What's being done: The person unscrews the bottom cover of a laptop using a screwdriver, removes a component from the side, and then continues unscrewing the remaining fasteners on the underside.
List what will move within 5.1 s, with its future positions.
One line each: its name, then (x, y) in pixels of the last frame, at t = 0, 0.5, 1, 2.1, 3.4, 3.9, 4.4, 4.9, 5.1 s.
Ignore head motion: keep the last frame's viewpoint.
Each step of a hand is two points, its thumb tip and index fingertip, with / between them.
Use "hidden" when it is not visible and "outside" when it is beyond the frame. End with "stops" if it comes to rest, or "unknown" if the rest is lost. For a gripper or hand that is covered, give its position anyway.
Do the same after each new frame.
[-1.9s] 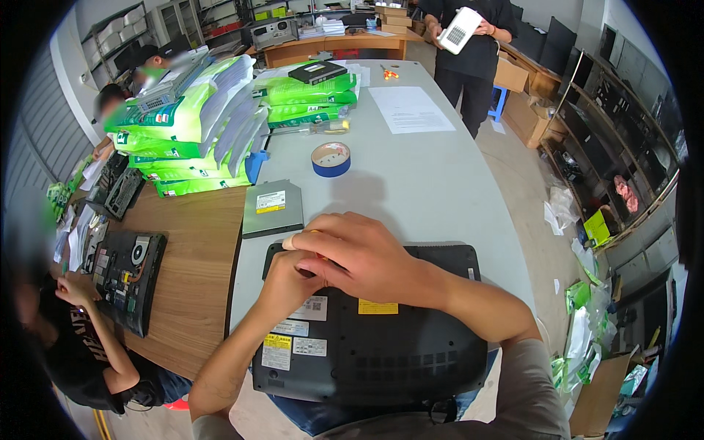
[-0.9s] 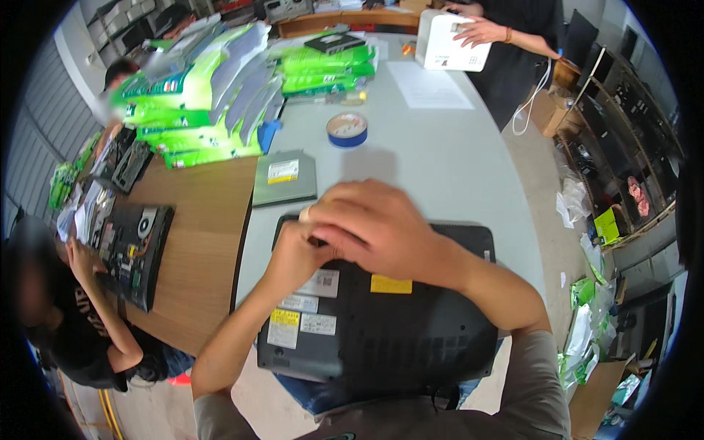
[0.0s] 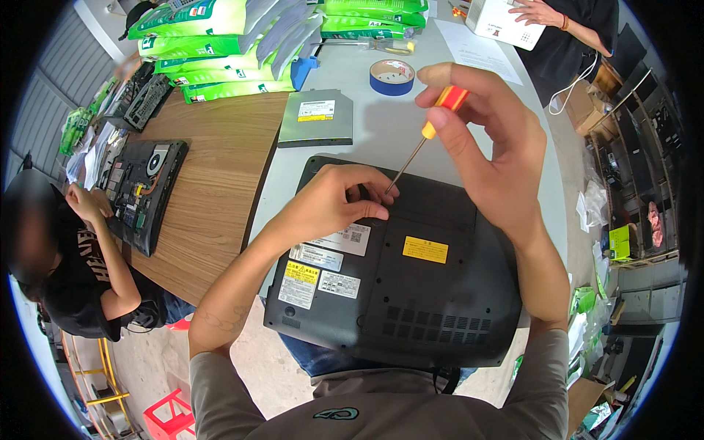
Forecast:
red and yellow screwdriver: (431, 126) (464, 91) (440, 103) (351, 123) (317, 110) (324, 111) (321, 112) (330, 114) (351, 107)
left hand: (383, 209)/(389, 198) (377, 126)/(373, 128) (381, 74)/(380, 69) (314, 156)/(328, 150) (337, 155)/(338, 156) (339, 152)/(342, 151) (346, 153)/(344, 146) (351, 151)/(353, 150) (351, 157)/(346, 152)
right hand: (433, 115)/(428, 80) (469, 69)/(467, 48) (439, 89)/(441, 62) (360, 117)/(359, 80) (317, 113)/(299, 98) (315, 100)/(294, 84) (308, 109)/(294, 94) (321, 110)/(297, 88) (336, 104)/(314, 79)

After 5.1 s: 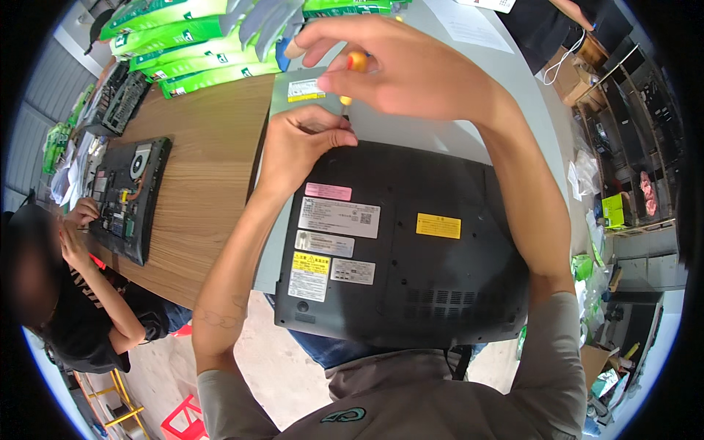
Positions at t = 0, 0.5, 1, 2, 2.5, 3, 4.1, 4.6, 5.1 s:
red and yellow screwdriver: (352, 79) (331, 85) (343, 86) (342, 122) (324, 77) (379, 15) (323, 77) (307, 82) (294, 85)
left hand: (350, 134)/(344, 129) (340, 133)/(335, 128) (341, 130)/(341, 125) (347, 139)/(340, 131) (339, 140)/(337, 124) (319, 126)/(334, 121) (315, 134)/(325, 131) (314, 139)/(320, 136) (310, 137)/(317, 134)
right hand: (336, 77)/(309, 52) (336, 93)/(305, 66) (314, 78)/(320, 47) (307, 81)/(302, 64) (310, 78)/(312, 53) outside (309, 70)/(302, 50) (298, 86)/(286, 59) (284, 91)/(271, 70)

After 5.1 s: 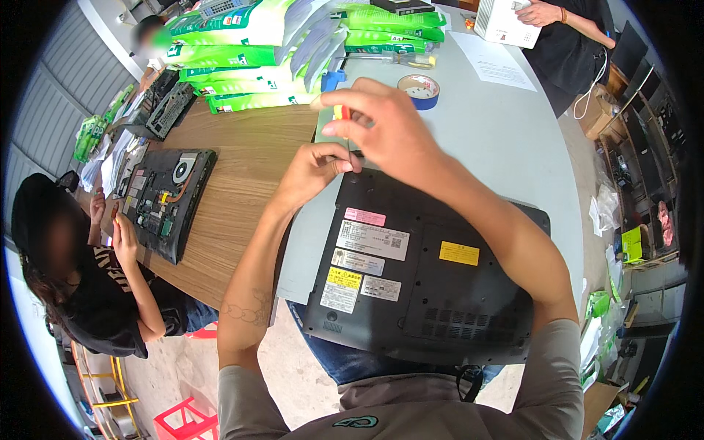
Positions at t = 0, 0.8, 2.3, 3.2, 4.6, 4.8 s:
left hand: (350, 166)/(356, 165) (350, 160)/(357, 163) (350, 159)/(358, 161) (356, 153)/(364, 148) stops
right hand: (334, 125)/(324, 105) (334, 123)/(326, 106) (338, 121)/(320, 100) (341, 122)/(318, 101) (346, 113)/(332, 109) (339, 105)/(337, 112)

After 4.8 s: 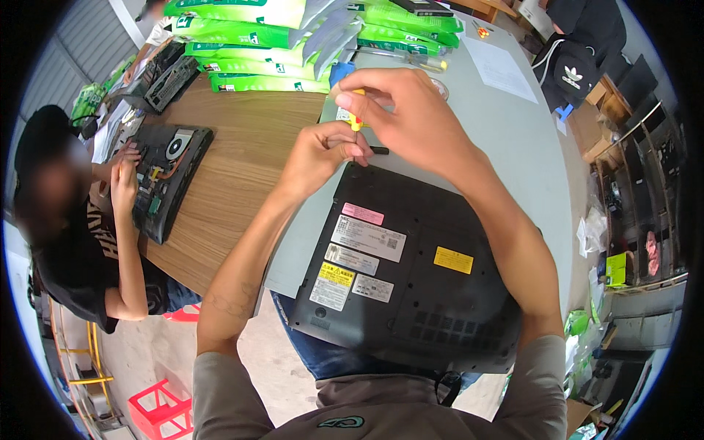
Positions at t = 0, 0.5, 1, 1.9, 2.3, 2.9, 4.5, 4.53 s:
red and yellow screwdriver: (356, 119) (357, 126) (368, 121) (358, 126) (358, 128) (459, 162) (391, 104) (401, 99)
black laptop with stickers: (418, 269) (418, 269) (418, 269) (418, 269) (418, 269) (418, 269) (384, 229) (384, 229)
left hand: (361, 149)/(365, 146) (359, 158)/(369, 158) (360, 161)/(369, 163) (360, 159)/(366, 160) (364, 165)/(377, 154) (336, 156)/(355, 155) (349, 157)/(362, 152) (350, 156)/(363, 153)
right hand: (353, 97)/(349, 104) (338, 113)/(358, 109) (354, 124)/(369, 120) (352, 117)/(364, 107) (364, 137)/(367, 129) (464, 170)/(471, 154) (386, 100)/(393, 92) (394, 94)/(404, 90)

